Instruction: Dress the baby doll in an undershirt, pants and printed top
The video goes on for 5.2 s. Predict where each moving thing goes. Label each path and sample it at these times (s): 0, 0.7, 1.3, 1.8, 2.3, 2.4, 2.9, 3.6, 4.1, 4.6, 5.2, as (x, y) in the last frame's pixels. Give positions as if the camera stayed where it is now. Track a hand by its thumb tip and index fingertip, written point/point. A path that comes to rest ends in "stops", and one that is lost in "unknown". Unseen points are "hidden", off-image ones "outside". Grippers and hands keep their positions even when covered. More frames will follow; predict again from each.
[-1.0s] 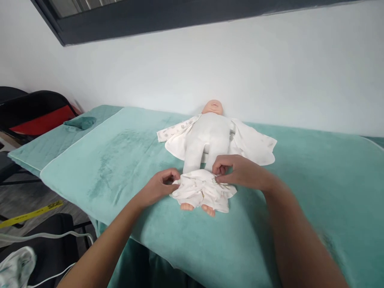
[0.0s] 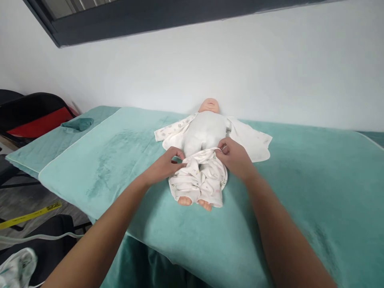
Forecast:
white printed baby pants: (199, 178) (197, 180) (198, 167) (199, 171) (197, 170) (199, 169) (202, 171) (199, 166) (198, 168) (203, 170) (201, 170)
left hand: (187, 165)/(185, 162) (193, 161)/(188, 162) (192, 134)/(187, 139) (188, 138)/(186, 146) (182, 152)/(182, 149) (183, 151)/(182, 149) (186, 150)/(184, 147) (191, 144)/(186, 137) (190, 143)/(185, 138) (190, 142)/(186, 137) (189, 136)/(190, 136)
right hand: (219, 153)/(220, 151) (215, 156)/(215, 145) (223, 143)/(216, 138) (221, 144)/(224, 146) (219, 151)/(225, 153) (220, 149)/(225, 152) (216, 152)/(221, 148) (211, 149)/(208, 141) (212, 148)/(210, 148) (218, 143)/(217, 138) (223, 144)/(224, 134)

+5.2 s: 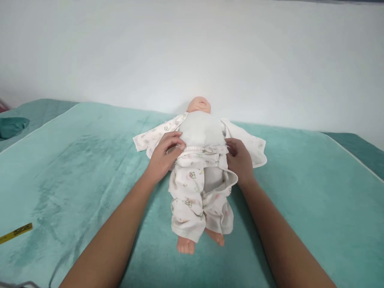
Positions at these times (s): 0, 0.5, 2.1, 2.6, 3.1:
white printed baby pants: (201, 190) (200, 184) (205, 177) (203, 175) (202, 174)
left hand: (183, 148)/(185, 147) (188, 133)/(185, 137) (184, 116)/(184, 116) (179, 126)/(183, 126) (177, 149)/(183, 146)
right hand: (223, 154)/(223, 141) (225, 142)/(217, 137) (211, 118)/(215, 120) (216, 124)/(215, 121) (221, 133)/(216, 132)

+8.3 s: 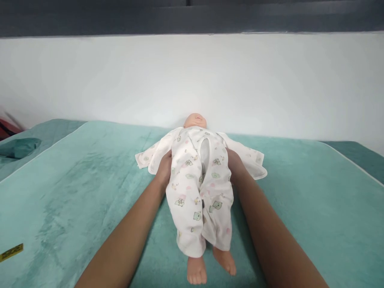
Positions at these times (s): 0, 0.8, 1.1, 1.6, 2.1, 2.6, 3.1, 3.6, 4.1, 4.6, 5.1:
white printed baby pants: (200, 190) (201, 194) (202, 193) (202, 197) (201, 196) (197, 193) (200, 188) (200, 200) (200, 197) (202, 190) (207, 211)
left hand: (182, 155)/(185, 154) (172, 148)/(175, 147) (174, 147)/(176, 149) (176, 148)/(178, 149) (172, 148)/(174, 147) (168, 170)/(170, 170) (182, 265)/(180, 245) (178, 282)/(170, 283) outside (213, 265)/(215, 252) outside
right hand: (217, 151)/(214, 154) (192, 136)/(197, 135) (188, 128)/(193, 129) (182, 140)/(187, 138) (182, 134)/(185, 134) (187, 193)/(189, 194) (199, 245)/(202, 248) outside (235, 257)/(240, 249) (226, 247)/(233, 252) outside

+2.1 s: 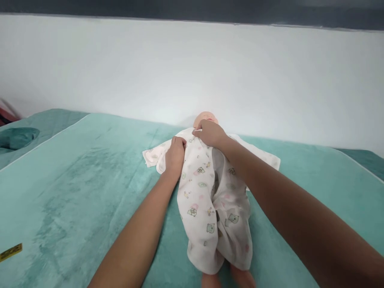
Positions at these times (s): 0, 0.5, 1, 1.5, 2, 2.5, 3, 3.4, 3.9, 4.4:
white printed baby pants: (213, 200) (212, 198) (221, 195) (224, 210) (220, 204) (223, 198) (235, 224) (238, 229) (212, 206) (213, 197)
left hand: (183, 147)/(185, 146) (180, 171)/(183, 171) (201, 282)/(199, 259) outside outside (238, 284)/(241, 271) outside (212, 267)/(215, 278) (204, 134)/(202, 134) (200, 132)/(196, 134)
right hand: (194, 133)/(197, 132) (206, 199)/(208, 201) (220, 259)/(224, 264) outside (261, 275)/(264, 265) (248, 262)/(256, 269) outside (276, 255)/(281, 263) (221, 137)/(222, 137) (217, 131)/(220, 134)

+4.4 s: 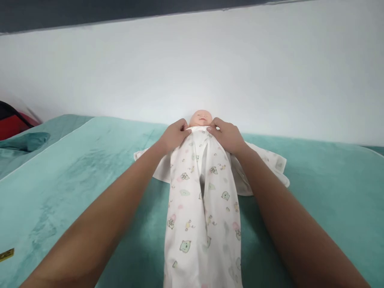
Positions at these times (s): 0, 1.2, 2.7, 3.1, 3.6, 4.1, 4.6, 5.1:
white printed baby pants: (203, 202) (200, 218) (203, 215) (200, 218) (198, 225) stops
white printed long-sleeved baby top: (238, 172) (238, 172) (239, 161) (239, 163) (239, 165) stops
baby doll: (202, 154) (202, 154) (200, 155) (199, 156) (198, 161) stops
left hand: (191, 132)/(185, 134) (176, 165)/(181, 153) (188, 193)/(194, 174) (183, 185)/(187, 177) (166, 193)/(164, 206) (164, 195)/(162, 207) (165, 199)/(159, 210) (147, 175)/(154, 172)
right hand: (210, 130)/(213, 133) (210, 168)/(219, 175) (218, 203)/(209, 200) (216, 206)/(206, 198) (232, 207)/(228, 219) (237, 210)/(237, 217) (244, 214)/(238, 226) (255, 188)/(241, 184)

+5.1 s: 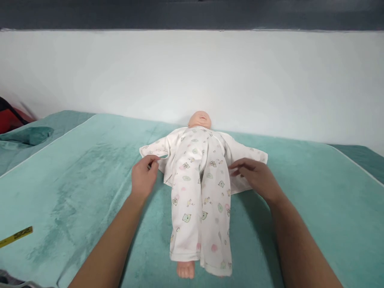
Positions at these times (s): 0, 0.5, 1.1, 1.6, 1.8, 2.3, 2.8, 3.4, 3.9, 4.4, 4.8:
white printed long-sleeved baby top: (230, 155) (230, 156) (207, 154) (204, 152) (206, 155) (199, 155) (195, 157) stops
left hand: (155, 164)/(160, 162) (163, 162)/(159, 166) (149, 151)/(148, 155) (212, 184)/(207, 189) (195, 186)/(197, 184) (172, 181)/(174, 180) (171, 192)/(171, 194) (151, 157)/(145, 144) (143, 154)/(145, 150) (141, 158)/(149, 149) (152, 148)/(160, 142)
right hand: (243, 172)/(232, 170) (244, 161)/(251, 168) (241, 150)/(241, 160) (230, 154)/(229, 164) (230, 154)/(229, 164) (216, 133)/(215, 130) (202, 127)/(199, 127) (205, 130)/(202, 128) (206, 128)/(205, 128) (212, 131)/(210, 129) (202, 134)/(208, 136)

